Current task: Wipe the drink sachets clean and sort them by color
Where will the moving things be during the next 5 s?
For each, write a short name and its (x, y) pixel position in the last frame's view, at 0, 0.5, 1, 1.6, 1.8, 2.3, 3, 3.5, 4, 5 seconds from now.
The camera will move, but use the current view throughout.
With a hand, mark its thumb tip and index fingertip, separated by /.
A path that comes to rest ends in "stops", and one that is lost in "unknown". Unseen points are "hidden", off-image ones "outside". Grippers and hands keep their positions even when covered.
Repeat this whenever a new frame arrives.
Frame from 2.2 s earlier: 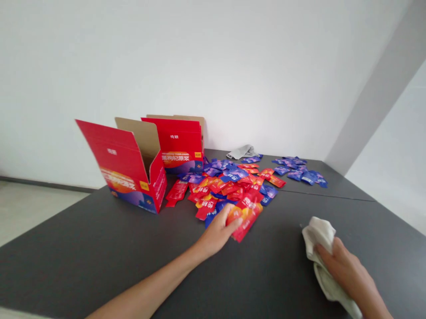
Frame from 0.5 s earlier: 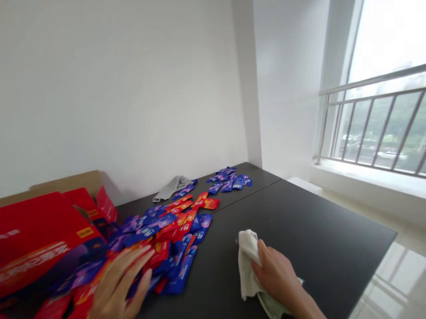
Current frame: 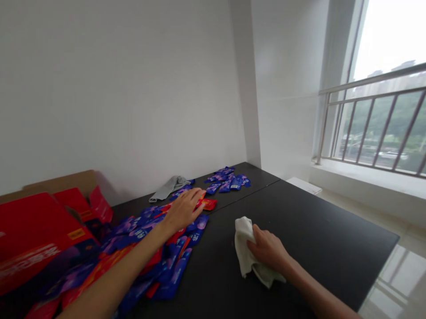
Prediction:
white wiping cloth: (249, 252) (247, 253) (251, 256) (251, 251) (224, 295) (254, 249) (289, 229) stops
blue drink sachet: (214, 189) (214, 189) (214, 213) (215, 273) (223, 271) (210, 266) (137, 298) (136, 300) (135, 302) outside
blue drink sachet: hidden hidden hidden hidden hidden (243, 184) (243, 184) (235, 186) (231, 188) outside
left hand: (203, 205)/(206, 193) (215, 192)/(213, 189) (217, 193)/(215, 188) (208, 294)/(213, 262) (211, 297)/(216, 269) (200, 286)/(202, 258) outside/(125, 295) unknown
right hand: (252, 243)/(254, 240) (254, 242)/(252, 237) (253, 241)/(253, 237) (242, 247)/(244, 244) (217, 282)/(215, 267) (248, 245)/(250, 243) (246, 189)/(248, 186) (231, 189)/(235, 184) (232, 187)/(233, 187) (204, 287)/(203, 263)

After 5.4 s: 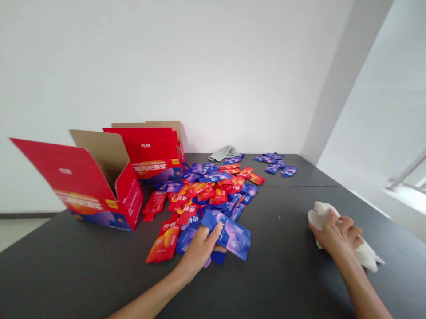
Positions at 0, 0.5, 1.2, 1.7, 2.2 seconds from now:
white wiping cloth: (341, 234) (255, 239) (246, 244) (243, 247) (261, 248)
blue drink sachet: (230, 234) (234, 231) (236, 230) (235, 235) (232, 220)
left hand: (224, 224)/(219, 236) (235, 230)/(234, 252) (236, 234)/(235, 265) (240, 238)/(238, 268) (226, 222)/(226, 243)
right hand: (311, 222)/(330, 213) (257, 232)/(263, 228) (252, 236)/(253, 229) (253, 238)/(253, 230) (267, 230)/(270, 228)

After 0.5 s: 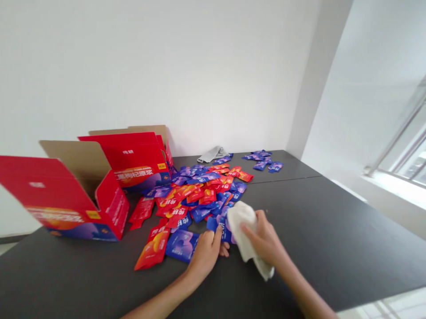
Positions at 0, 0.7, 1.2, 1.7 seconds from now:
white wiping cloth: (248, 236) (239, 242) (236, 244) (254, 243)
blue drink sachet: (223, 229) (225, 228) (224, 233) (219, 218)
left hand: (223, 228)/(224, 249) (225, 232)/(225, 261) (228, 235)/(228, 264) (213, 221)/(215, 241)
right hand: (245, 227)/(251, 223) (240, 232)/(241, 225) (241, 234)/(241, 226) (255, 225)/(258, 222)

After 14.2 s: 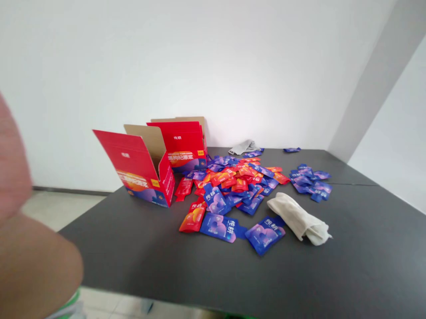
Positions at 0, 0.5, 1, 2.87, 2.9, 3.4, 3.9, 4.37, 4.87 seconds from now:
white wiping cloth: (300, 219) (300, 219) (300, 219) (271, 223) (270, 223) (297, 211) (294, 212) stops
blue drink sachet: (265, 235) (265, 235) (265, 235) (260, 242) (259, 243) (259, 216) (266, 202) (233, 179) (213, 203)

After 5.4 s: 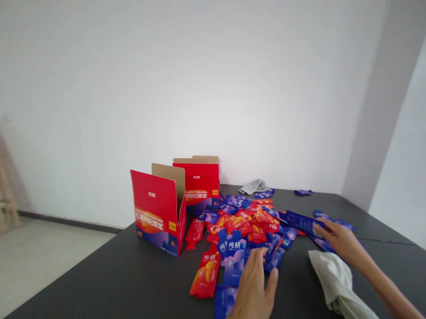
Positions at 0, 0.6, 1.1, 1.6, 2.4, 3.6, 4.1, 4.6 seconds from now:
white wiping cloth: (338, 284) (338, 284) (335, 291) (289, 298) (398, 283) hidden hidden (372, 275)
red drink sachet: (206, 274) (206, 274) (206, 274) (206, 274) (206, 274) (209, 281) (219, 267) (223, 260)
blue drink sachet: (234, 260) (234, 260) (234, 260) (234, 260) (234, 260) (243, 256) (245, 248) (245, 254)
blue drink sachet: (303, 222) (286, 268) (286, 291) (297, 289) (310, 235) hidden hidden hidden
left hand: (273, 273)/(267, 252) (279, 281)/(280, 286) (284, 305)/(289, 303) outside/(296, 318) (300, 228)/(300, 226) (236, 261)/(229, 235) (244, 252)/(235, 228) (238, 235)/(234, 220)
right hand: (315, 228)/(312, 224) (316, 272)/(311, 248) (328, 283)/(329, 273) (294, 298)/(287, 274) (391, 264)/(413, 279) unknown

